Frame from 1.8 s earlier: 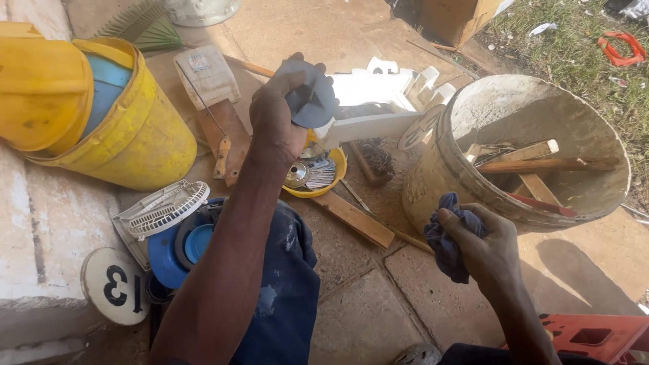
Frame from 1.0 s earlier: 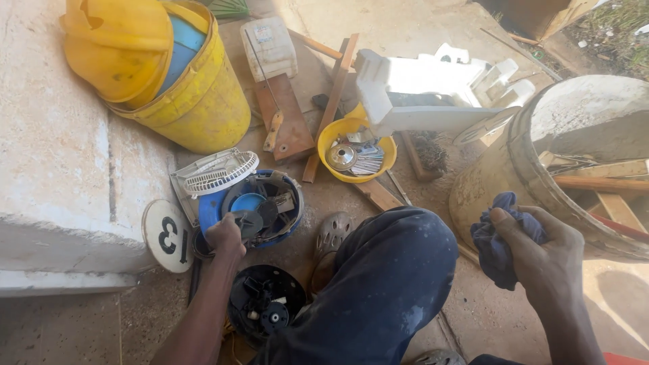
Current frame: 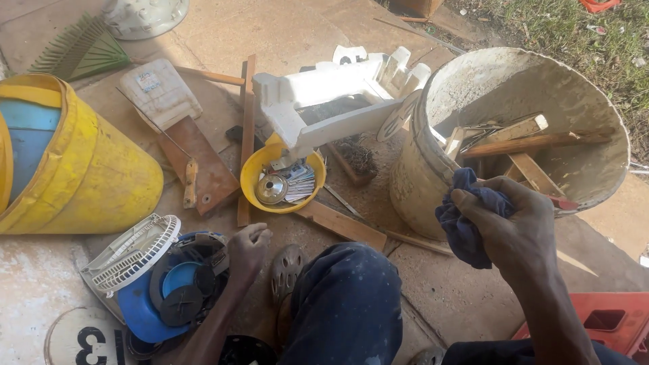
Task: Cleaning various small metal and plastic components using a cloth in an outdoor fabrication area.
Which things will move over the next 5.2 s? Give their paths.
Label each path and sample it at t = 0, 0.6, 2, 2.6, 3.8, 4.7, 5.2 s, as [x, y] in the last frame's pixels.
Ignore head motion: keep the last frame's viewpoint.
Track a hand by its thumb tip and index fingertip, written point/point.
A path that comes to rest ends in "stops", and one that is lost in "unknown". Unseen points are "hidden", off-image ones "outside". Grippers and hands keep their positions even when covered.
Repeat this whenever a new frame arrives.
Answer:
blue cloth: [469, 218] [506, 229] [476, 232] [469, 236] [476, 235] [476, 235] [432, 247]
round chrome shower head: [272, 188] [270, 183] [288, 157] stops
stack of small printed cards: [300, 184] [300, 184] [300, 184] [300, 184] [301, 170] [289, 178] [289, 178]
left hand: [267, 234]/[264, 227] [286, 201]/[267, 172] [269, 194]/[273, 198] [269, 195]/[266, 199] [286, 174]/[277, 175] [300, 195]/[293, 194] [288, 205]/[272, 205]
right hand: [459, 201]/[465, 193] [493, 222]/[496, 202] [466, 227]/[470, 218] [456, 234]/[464, 213] [465, 233]/[475, 217] [456, 235]/[466, 214] [423, 255]/[422, 231]

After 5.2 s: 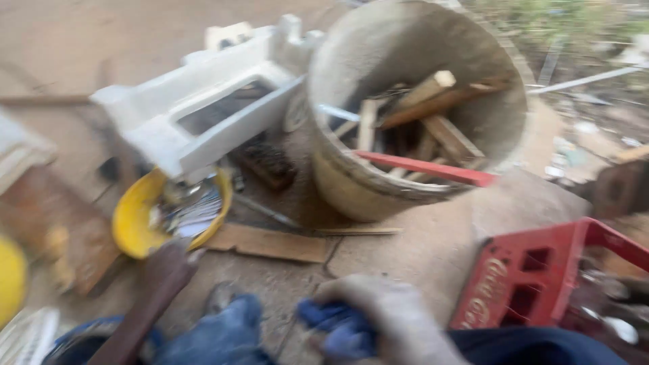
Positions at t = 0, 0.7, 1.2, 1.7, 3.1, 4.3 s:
blue cloth: [337, 326] [373, 288] [520, 191] [529, 209] [411, 271] hidden
round chrome shower head: [185, 190] [185, 190] [185, 190] [185, 190] [185, 190] [168, 204]
large dirty white bucket of wood scraps: [416, 106] [395, 112] [386, 159] [393, 165] [411, 117] [411, 117]
left hand: [203, 250]/[185, 254] [388, 214]/[382, 210] [370, 313]/[395, 290] [376, 305]/[385, 294] [363, 237]/[356, 240] [183, 212]/[170, 204]
right hand: [325, 344]/[323, 305] [364, 294]/[356, 268] [502, 182]/[526, 183] [528, 206]/[535, 199] [395, 275]/[396, 263] [353, 312]/[343, 288]

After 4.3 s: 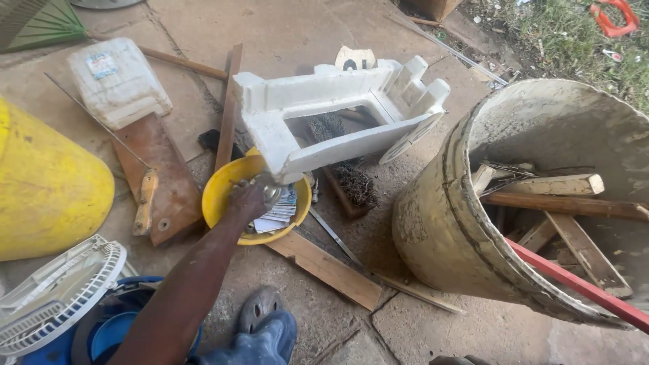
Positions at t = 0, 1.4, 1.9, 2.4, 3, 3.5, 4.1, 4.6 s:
blue cloth: hidden [583, 335] [527, 304] [506, 342] [496, 337] [583, 331] [579, 343] [557, 341]
round chrome shower head: [266, 190] [472, 282] [459, 309] [463, 294] [467, 277] [467, 284] [473, 325] [465, 292]
left hand: [271, 200]/[260, 188] [518, 245]/[503, 232] [505, 258]/[505, 295] [510, 270]/[520, 312] [488, 253]/[495, 250] [505, 242]/[511, 240] [518, 283]/[518, 308] [504, 245]/[509, 257]
right hand: outside/[416, 339] [634, 288]/[594, 307] [528, 306]/[527, 267] [499, 338]/[529, 315] [527, 336]/[499, 301] [552, 329]/[582, 309] [568, 344]/[601, 327] [564, 325]/[555, 304]

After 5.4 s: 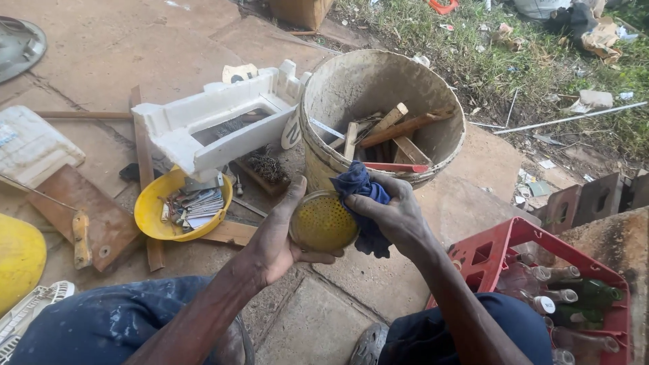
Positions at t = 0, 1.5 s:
blue cloth: [365, 203] [305, 203]
round chrome shower head: [324, 222] [313, 187]
left hand: [306, 172]/[322, 194] [288, 167]/[318, 174]
right hand: [344, 197]/[347, 189] [302, 209]/[305, 192]

